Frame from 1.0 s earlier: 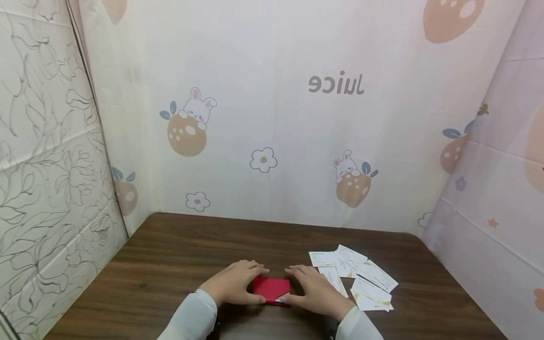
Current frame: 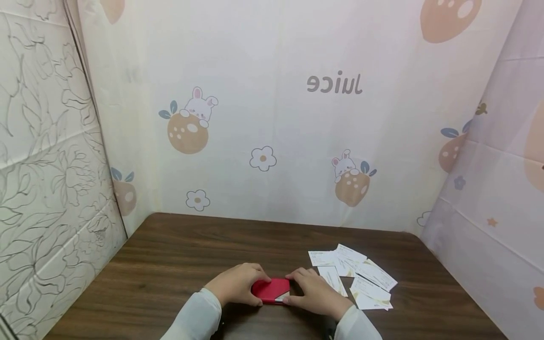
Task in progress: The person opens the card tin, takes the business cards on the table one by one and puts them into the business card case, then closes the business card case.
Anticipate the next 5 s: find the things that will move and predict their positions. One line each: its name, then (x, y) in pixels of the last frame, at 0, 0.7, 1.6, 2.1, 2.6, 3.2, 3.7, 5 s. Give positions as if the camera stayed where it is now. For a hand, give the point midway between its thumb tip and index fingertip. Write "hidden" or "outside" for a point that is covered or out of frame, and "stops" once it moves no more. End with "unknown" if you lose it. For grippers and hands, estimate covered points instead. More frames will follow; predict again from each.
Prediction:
left hand: (275, 296) (274, 295) (274, 290) (267, 273) (265, 264) (267, 255) (266, 259) unknown

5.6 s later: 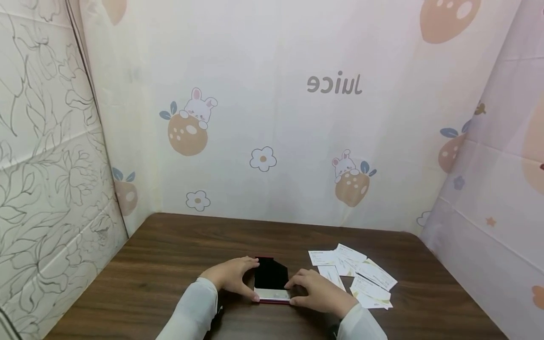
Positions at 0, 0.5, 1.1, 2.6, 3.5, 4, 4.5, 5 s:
white business card: (332, 277) (332, 277) (328, 282) (324, 281) (317, 279) (306, 267) (292, 265) (277, 265)
right hand: (296, 298) (295, 293) (320, 275) (341, 289) (329, 273) (323, 262) (308, 261) (294, 259)

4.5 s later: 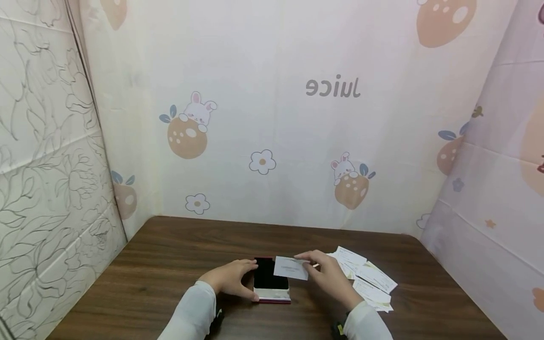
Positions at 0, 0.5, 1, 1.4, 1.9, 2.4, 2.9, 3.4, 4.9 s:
white business card: (292, 268) (277, 268) (271, 275) (271, 278) (271, 283) stops
right hand: (308, 263) (294, 262) (288, 269) (288, 273) (287, 281) (287, 284) (295, 280) (323, 264) (387, 275)

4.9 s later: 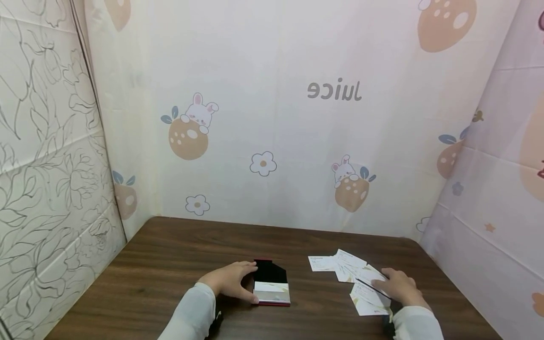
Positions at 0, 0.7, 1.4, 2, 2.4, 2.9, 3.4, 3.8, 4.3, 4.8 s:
red business card case: hidden (272, 284) (271, 284) (272, 284) (272, 284) (272, 287) (272, 290) (272, 293) stops
white business card: (374, 275) (373, 276) (375, 275) (373, 267) (361, 259) (321, 260) (283, 266) (274, 273) (271, 278) (271, 280)
right hand: (387, 278) (390, 279) (394, 273) (391, 265) (374, 257) (335, 258) (299, 264) (291, 268) (290, 270) (289, 273)

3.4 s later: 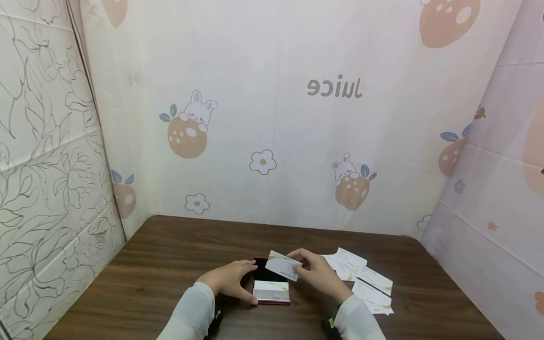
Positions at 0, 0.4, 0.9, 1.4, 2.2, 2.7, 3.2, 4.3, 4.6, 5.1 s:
white business card: (283, 265) (274, 272) (271, 277) (271, 279) (271, 282) stops
right hand: (299, 263) (291, 267) (289, 269) (288, 272) (288, 279) (286, 284) (286, 286) (311, 267) (333, 262) (373, 269)

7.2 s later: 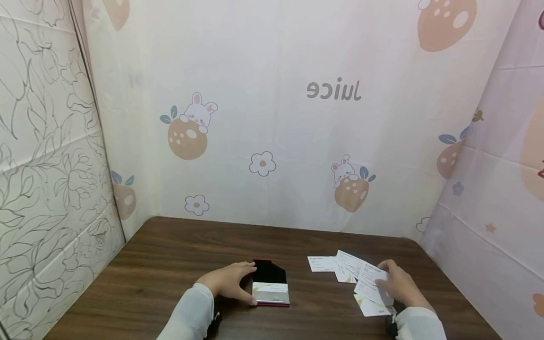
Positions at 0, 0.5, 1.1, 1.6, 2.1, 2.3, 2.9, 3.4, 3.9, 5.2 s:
red business card case: hidden hidden (271, 284) (271, 284) (270, 291) (271, 295) (271, 296) (270, 295) hidden hidden
white business card: (372, 277) (371, 270) (356, 262) (307, 259) (275, 272) (271, 277) (270, 282) (269, 283) stops
right hand: (389, 277) (384, 267) (367, 259) (323, 257) (292, 267) (289, 271) (288, 277) (287, 283) (287, 288) (314, 275)

